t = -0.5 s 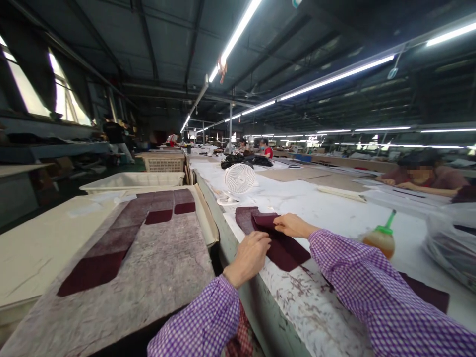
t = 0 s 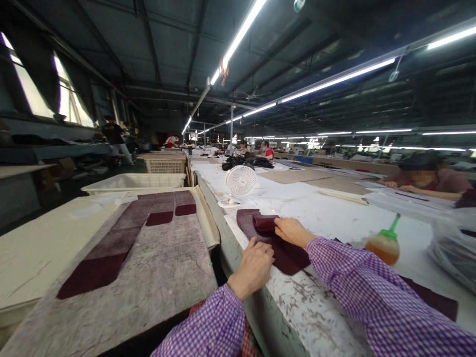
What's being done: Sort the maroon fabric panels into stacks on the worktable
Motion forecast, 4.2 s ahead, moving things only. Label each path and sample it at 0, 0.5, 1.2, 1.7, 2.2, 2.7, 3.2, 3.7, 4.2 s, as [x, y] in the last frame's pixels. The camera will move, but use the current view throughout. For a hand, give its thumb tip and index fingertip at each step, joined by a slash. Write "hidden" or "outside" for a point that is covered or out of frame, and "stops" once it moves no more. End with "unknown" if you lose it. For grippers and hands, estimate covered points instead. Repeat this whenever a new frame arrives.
maroon fabric panel: [266, 224] [267, 224] [272, 227] [273, 226] [272, 220] [272, 222] [273, 223] [272, 214] [268, 177]
left hand: [273, 259]/[273, 259] [276, 252]/[276, 251] [284, 253]/[283, 254] [284, 254]/[284, 252] [285, 252]/[284, 254] [284, 253]/[286, 247] [285, 252]/[288, 248] stops
right hand: [277, 226]/[277, 227] [279, 234]/[279, 235] [271, 213]/[273, 215] [275, 225]/[274, 224] [276, 211]/[276, 215] [276, 220]/[280, 222] [281, 220]/[284, 222] [276, 210]/[277, 211] [275, 163]/[274, 165]

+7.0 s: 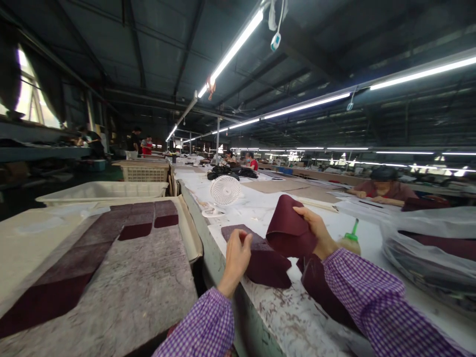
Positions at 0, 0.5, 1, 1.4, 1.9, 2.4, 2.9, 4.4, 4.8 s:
maroon fabric panel: hidden [271, 274] [262, 275] [265, 279] [263, 265] [291, 224] [304, 273] outside outside
left hand: [251, 236]/[251, 239] [253, 250]/[249, 237] unknown

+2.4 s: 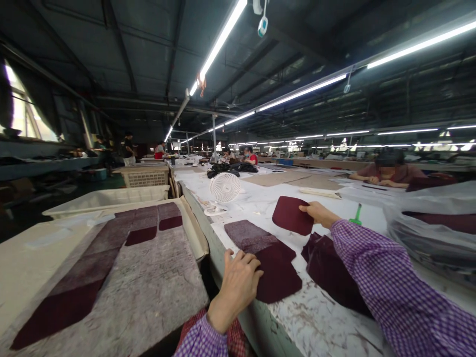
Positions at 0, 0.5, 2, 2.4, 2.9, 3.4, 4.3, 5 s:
maroon fabric panel: [292, 215] [307, 262] [329, 353] outside [326, 340] [326, 341] [325, 345] [322, 340]
left hand: [261, 268]/[264, 268] [256, 242]/[273, 252] [295, 309]/[297, 285] [287, 264]/[298, 282] [299, 288]/[308, 291] [299, 288]/[308, 290] [297, 286]/[311, 291] [288, 288]/[295, 293]
right hand: [291, 210]/[295, 214] [303, 243]/[295, 246] [322, 300]/[302, 272] [333, 304]/[309, 280] [330, 280]/[321, 277] [325, 279]/[318, 284] [325, 292]/[322, 292] [325, 292]/[307, 289]

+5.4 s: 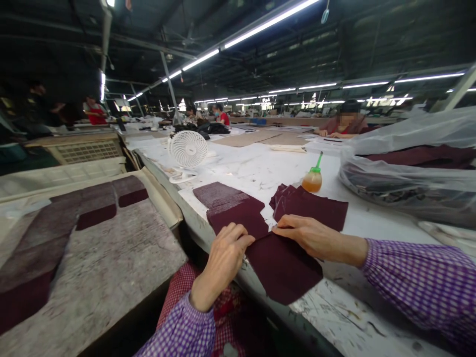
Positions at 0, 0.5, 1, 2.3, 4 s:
left hand: [251, 240]/[256, 243] [249, 241]/[251, 245] [244, 239]/[247, 243] [247, 238]/[248, 232] [254, 228]/[253, 229]
right hand: [293, 234]/[270, 235] [288, 238]/[256, 237] [285, 236]/[254, 238] [286, 243]/[268, 226] unknown

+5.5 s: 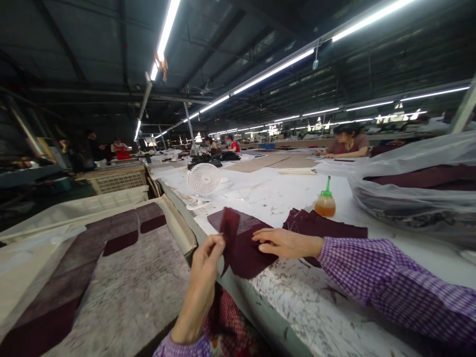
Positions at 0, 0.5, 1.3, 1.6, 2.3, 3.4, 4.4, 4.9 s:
maroon fabric panel: [229, 230] [256, 253] [308, 322] [311, 317] [315, 315] [314, 316] [312, 311] [304, 310]
left hand: [223, 239]/[222, 246] [269, 274]/[276, 280] [245, 242]/[251, 248] [287, 254]/[289, 258] [286, 266]/[293, 265] [288, 268]/[295, 273] [285, 269]/[290, 273] [272, 275]/[275, 281]
right hand: [259, 250]/[251, 246] [273, 255]/[266, 238] [308, 287]/[278, 263] [308, 281]/[286, 259] [308, 254]/[302, 258] [314, 260]/[304, 262] [316, 273]/[294, 269] [312, 276]/[280, 273]

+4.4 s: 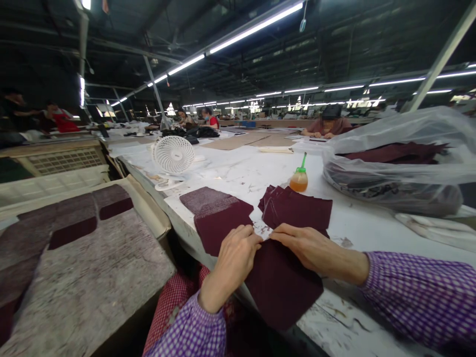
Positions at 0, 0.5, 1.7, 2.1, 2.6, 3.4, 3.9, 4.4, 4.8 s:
maroon fabric panel: [283, 282] [272, 284] [271, 291] [292, 219] [292, 202] stops
maroon fabric panel: [221, 226] [221, 226] [221, 226] [221, 226] [221, 229] [214, 240] [209, 210] [205, 214] [198, 215]
left hand: [260, 243]/[265, 245] [247, 251]/[250, 255] [241, 240]/[236, 232] [244, 235]/[242, 236] [225, 219]/[224, 223] [194, 247]/[193, 263] [208, 220]/[212, 200] [213, 230]/[223, 222] [214, 235]/[220, 229]
right hand: [288, 244]/[268, 242] [285, 247]/[255, 247] [263, 256]/[264, 248] [292, 202]/[288, 201] [235, 221]/[234, 225] [235, 232]/[234, 229] [220, 226]/[225, 222] [227, 210]/[218, 202] [206, 206]/[206, 207]

